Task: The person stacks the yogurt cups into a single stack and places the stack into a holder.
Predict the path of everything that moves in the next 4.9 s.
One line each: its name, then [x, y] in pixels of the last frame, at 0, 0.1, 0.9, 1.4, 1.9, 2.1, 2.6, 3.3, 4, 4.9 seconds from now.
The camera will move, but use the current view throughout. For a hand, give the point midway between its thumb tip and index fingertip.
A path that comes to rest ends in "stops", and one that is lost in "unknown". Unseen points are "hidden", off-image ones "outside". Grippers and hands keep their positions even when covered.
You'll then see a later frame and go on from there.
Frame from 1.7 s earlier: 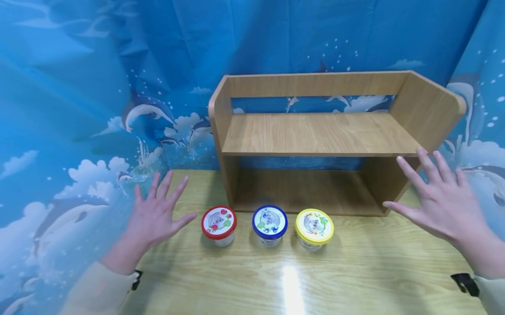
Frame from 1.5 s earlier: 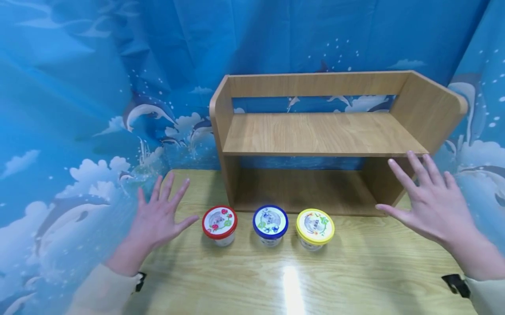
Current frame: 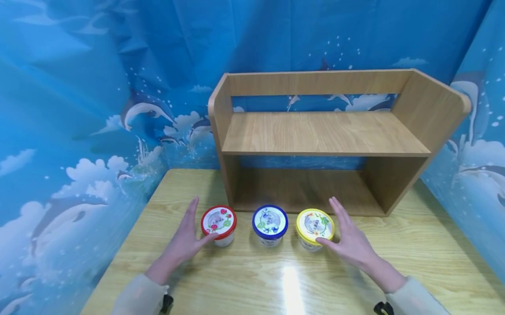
yogurt cup with red lid: [219, 226] [219, 226] [219, 226] [219, 225] [219, 225] [218, 225] [221, 216] [235, 202] [261, 200] [299, 200]
left hand: [207, 216] [208, 217] [212, 221] [214, 223] [214, 224] [215, 223] [216, 213] [230, 199] [258, 197] [296, 195]
right hand: [323, 219] [322, 221] [320, 229] stops

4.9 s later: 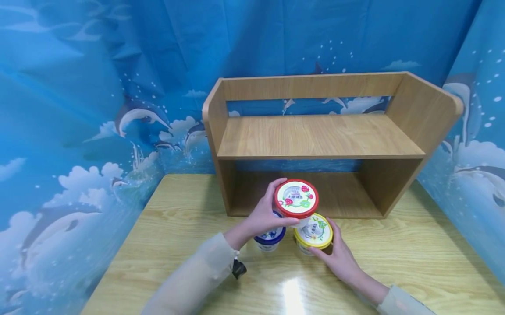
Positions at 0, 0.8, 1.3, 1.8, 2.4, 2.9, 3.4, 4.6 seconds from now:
yogurt cup with red lid: [296, 203] [314, 214] [314, 217] stops
yogurt cup with yellow lid: [312, 234] [312, 240] stops
left hand: [292, 199] [310, 208] [310, 210] [300, 208] [273, 210] [257, 213] [255, 225] [264, 228]

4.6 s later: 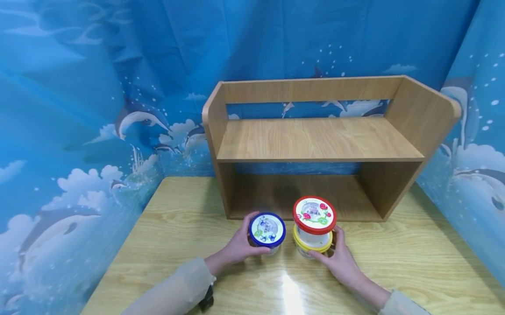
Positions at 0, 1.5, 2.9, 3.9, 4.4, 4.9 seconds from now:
yogurt cup with blue lid: [267, 233] [266, 204] [313, 181] [319, 197] stops
left hand: [264, 230] [261, 199] [307, 173] [315, 188] [303, 187] [272, 178]

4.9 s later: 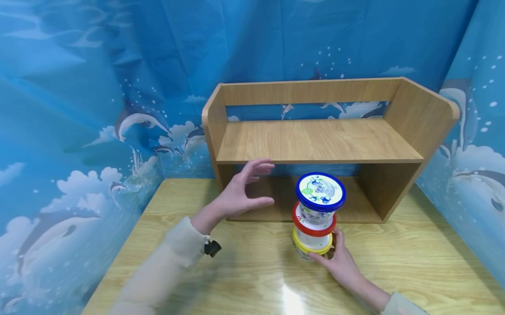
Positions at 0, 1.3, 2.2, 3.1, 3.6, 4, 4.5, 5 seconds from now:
yogurt cup with red lid: [314, 230] [314, 230] [314, 230] [315, 231] [319, 224] [324, 215] [334, 198] [340, 178]
yogurt cup with blue lid: [320, 199] [320, 199] [320, 199] [321, 199] [326, 190] [334, 178] [346, 157] [354, 130]
yogurt cup with yellow lid: [312, 249] [312, 248] [312, 248] [312, 249] [315, 245] [320, 237] [329, 221] [334, 206]
left hand: [271, 180] [208, 117] [211, 119] stops
right hand: [319, 240] [319, 240] [318, 240] [320, 240] [323, 234] [328, 227] [339, 211] [345, 193]

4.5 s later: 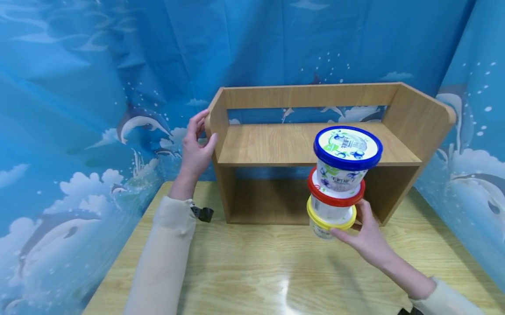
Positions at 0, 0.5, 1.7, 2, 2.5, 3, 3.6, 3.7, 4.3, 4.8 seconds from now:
yogurt cup with red lid: [335, 199] [341, 179] [353, 122] [351, 114] [346, 109] [341, 107] [334, 102] [335, 101] [331, 98] [332, 98]
yogurt cup with blue lid: [346, 159] [353, 133] [368, 69] [365, 60] [357, 60] [352, 60] [344, 57] [343, 57] stops
yogurt cup with yellow lid: [330, 222] [334, 208] [346, 163] [344, 155] [340, 149] [334, 144] [329, 138] [329, 136] stops
right hand: [339, 213] [345, 195] [358, 144] [357, 135] [352, 130] [346, 127] [339, 121] [339, 120] [338, 116] [356, 118]

